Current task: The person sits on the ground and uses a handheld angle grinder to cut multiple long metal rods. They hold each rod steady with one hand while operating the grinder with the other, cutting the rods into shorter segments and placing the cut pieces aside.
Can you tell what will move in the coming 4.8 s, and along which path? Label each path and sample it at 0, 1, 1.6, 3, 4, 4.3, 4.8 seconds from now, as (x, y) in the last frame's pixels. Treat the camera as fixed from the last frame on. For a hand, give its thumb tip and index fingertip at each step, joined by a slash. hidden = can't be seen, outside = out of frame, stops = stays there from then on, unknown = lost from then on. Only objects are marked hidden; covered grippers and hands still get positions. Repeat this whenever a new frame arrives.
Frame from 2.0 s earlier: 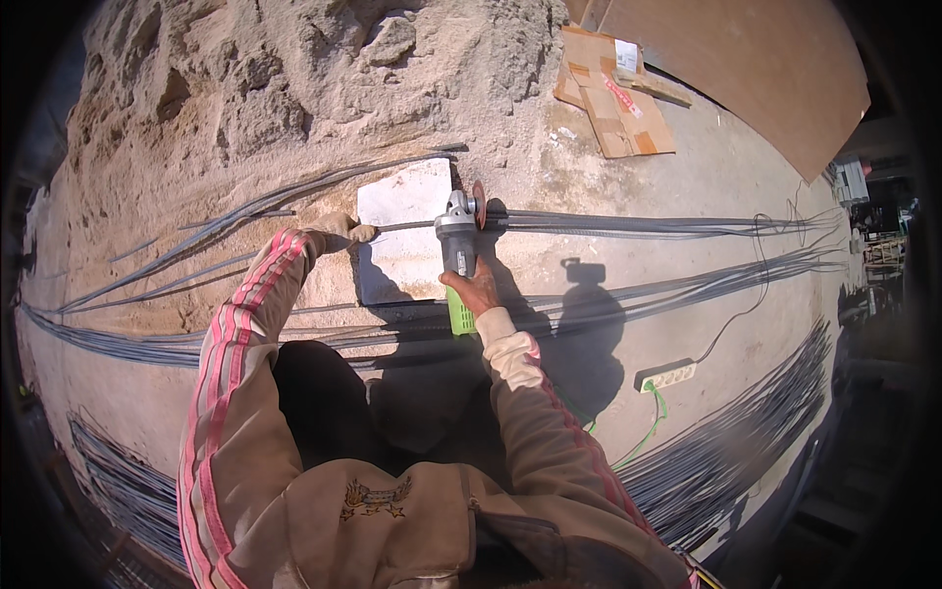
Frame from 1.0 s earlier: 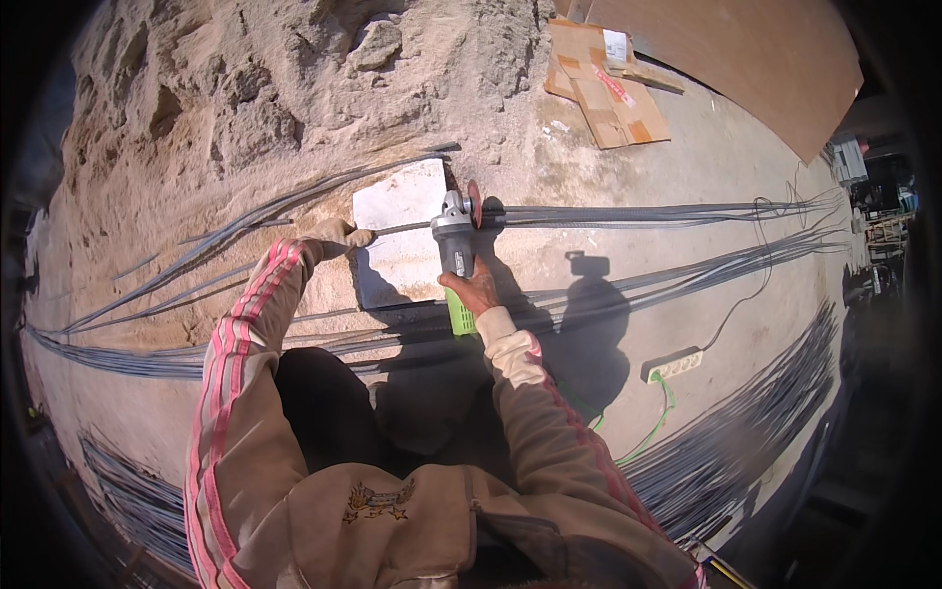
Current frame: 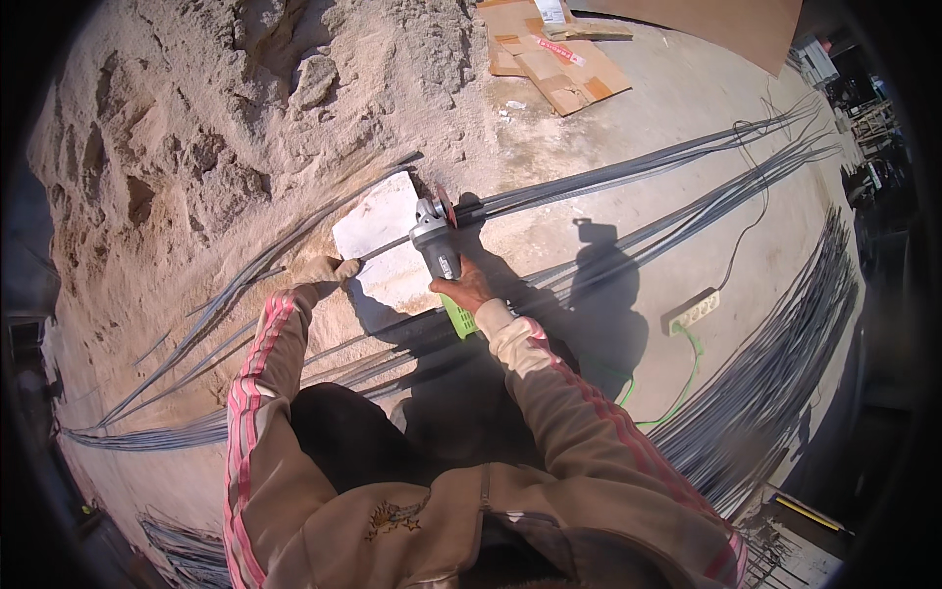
green and grey angle grinder: (442, 262) hidden (440, 263) (444, 261) (438, 261) (441, 260) (473, 254)

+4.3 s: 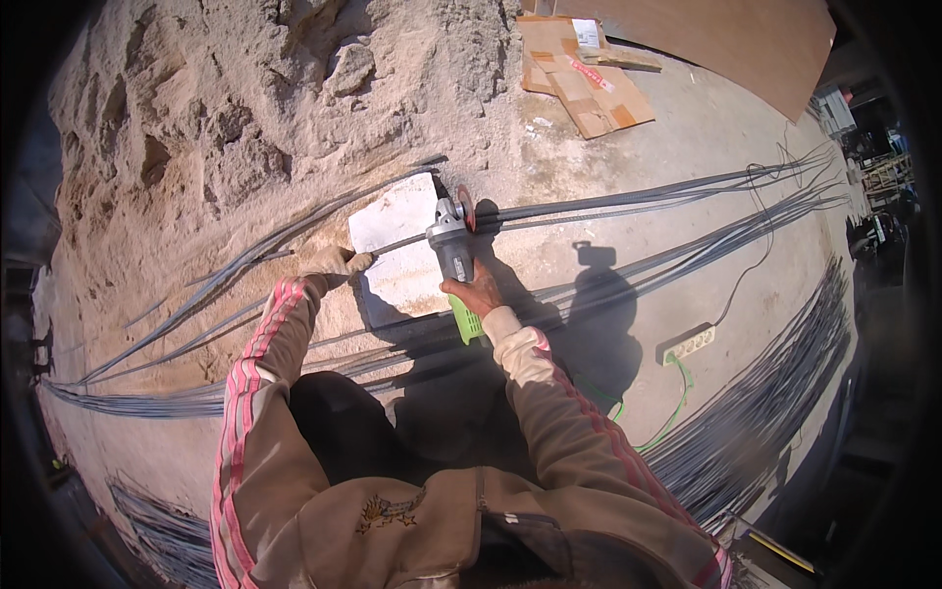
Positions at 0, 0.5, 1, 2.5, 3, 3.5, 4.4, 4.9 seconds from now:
green and grey angle grinder: (455, 264) (490, 262) (519, 262) (581, 243) (591, 238) (589, 259) (597, 290) (601, 293)
left hand: (370, 258)/(354, 271) (356, 255)/(351, 252) (365, 244)/(360, 235) (544, 311)/(533, 302) (536, 304)/(522, 292) (244, 244)/(234, 236) (560, 364)/(545, 347) (520, 383)/(499, 367)
right hand: (443, 283)/(459, 261) (470, 285)/(485, 264) (499, 288)/(511, 269) (562, 241)/(567, 235) (572, 246)/(584, 233) (569, 272)/(582, 261) (591, 288)/(584, 289) (605, 290)/(600, 289)

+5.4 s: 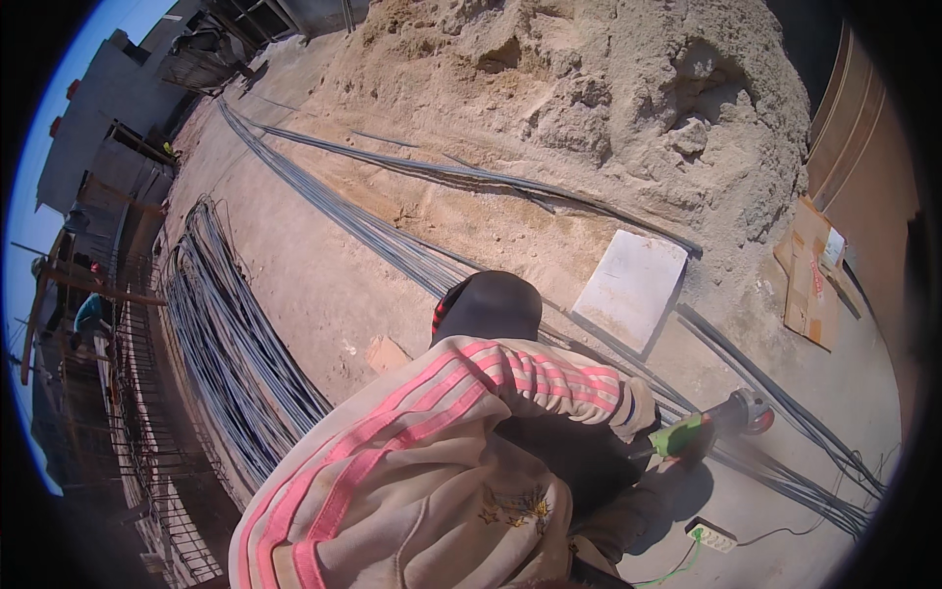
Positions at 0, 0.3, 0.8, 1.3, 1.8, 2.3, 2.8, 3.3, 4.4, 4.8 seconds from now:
green and grey angle grinder: (714, 423) (718, 420) (715, 416) (707, 409) (715, 413) (712, 423) (721, 417) (708, 386) (696, 375) (666, 342)
bunch of long metal rods: hidden hidden hidden hidden (552, 301) (552, 307) (574, 252) (601, 276) (581, 263) (591, 262)
left hand: (626, 446)/(626, 431) (636, 465)/(636, 448) (663, 367)/(652, 345) (652, 364)/(649, 340) (546, 301)/(548, 288) (533, 303)/(536, 296) (548, 249)/(540, 239) (586, 285)/(584, 265) (572, 261)/(556, 247) (583, 259)/(568, 247)
right hand: (718, 410)/(715, 406) (732, 393)/(730, 389) (718, 397)/(714, 395) (716, 395)/(711, 392) (709, 413)/(708, 413) (699, 413)/(711, 412) (704, 409)/(714, 409) (689, 387)/(703, 382) (674, 375)/(694, 368) (646, 340)/(661, 337)

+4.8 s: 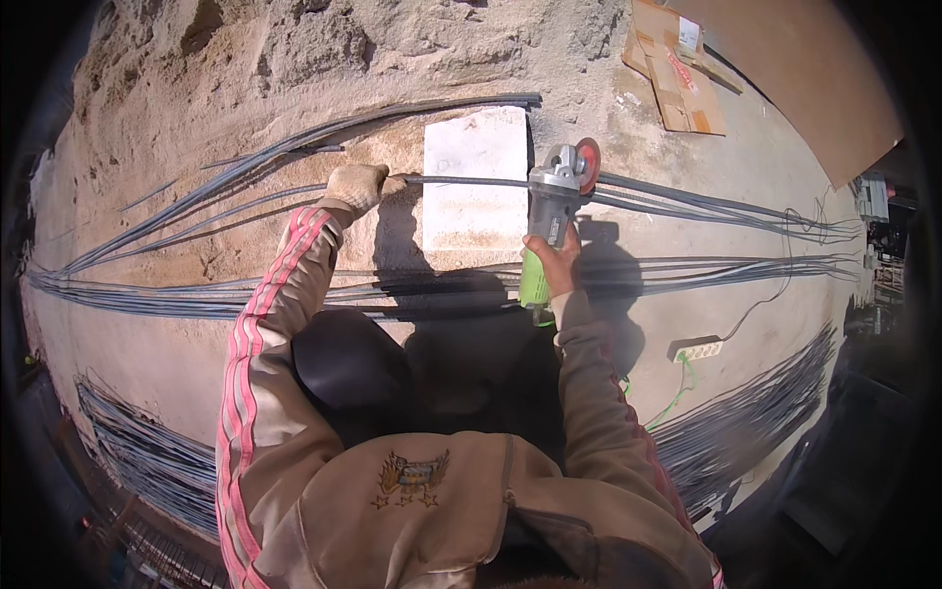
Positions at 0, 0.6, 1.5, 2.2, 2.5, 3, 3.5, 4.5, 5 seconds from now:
green and grey angle grinder: (551, 225) (518, 219) (509, 213) (510, 212) (509, 211) (507, 209) (509, 211) stops
right hand: (527, 238)/(541, 220) (493, 237)/(529, 220) (490, 232)/(526, 216) (491, 231)/(519, 212) (491, 229)/(519, 213) (488, 229)/(520, 214) (490, 229)/(516, 215) (490, 228)/(523, 217) (495, 228)/(509, 214)

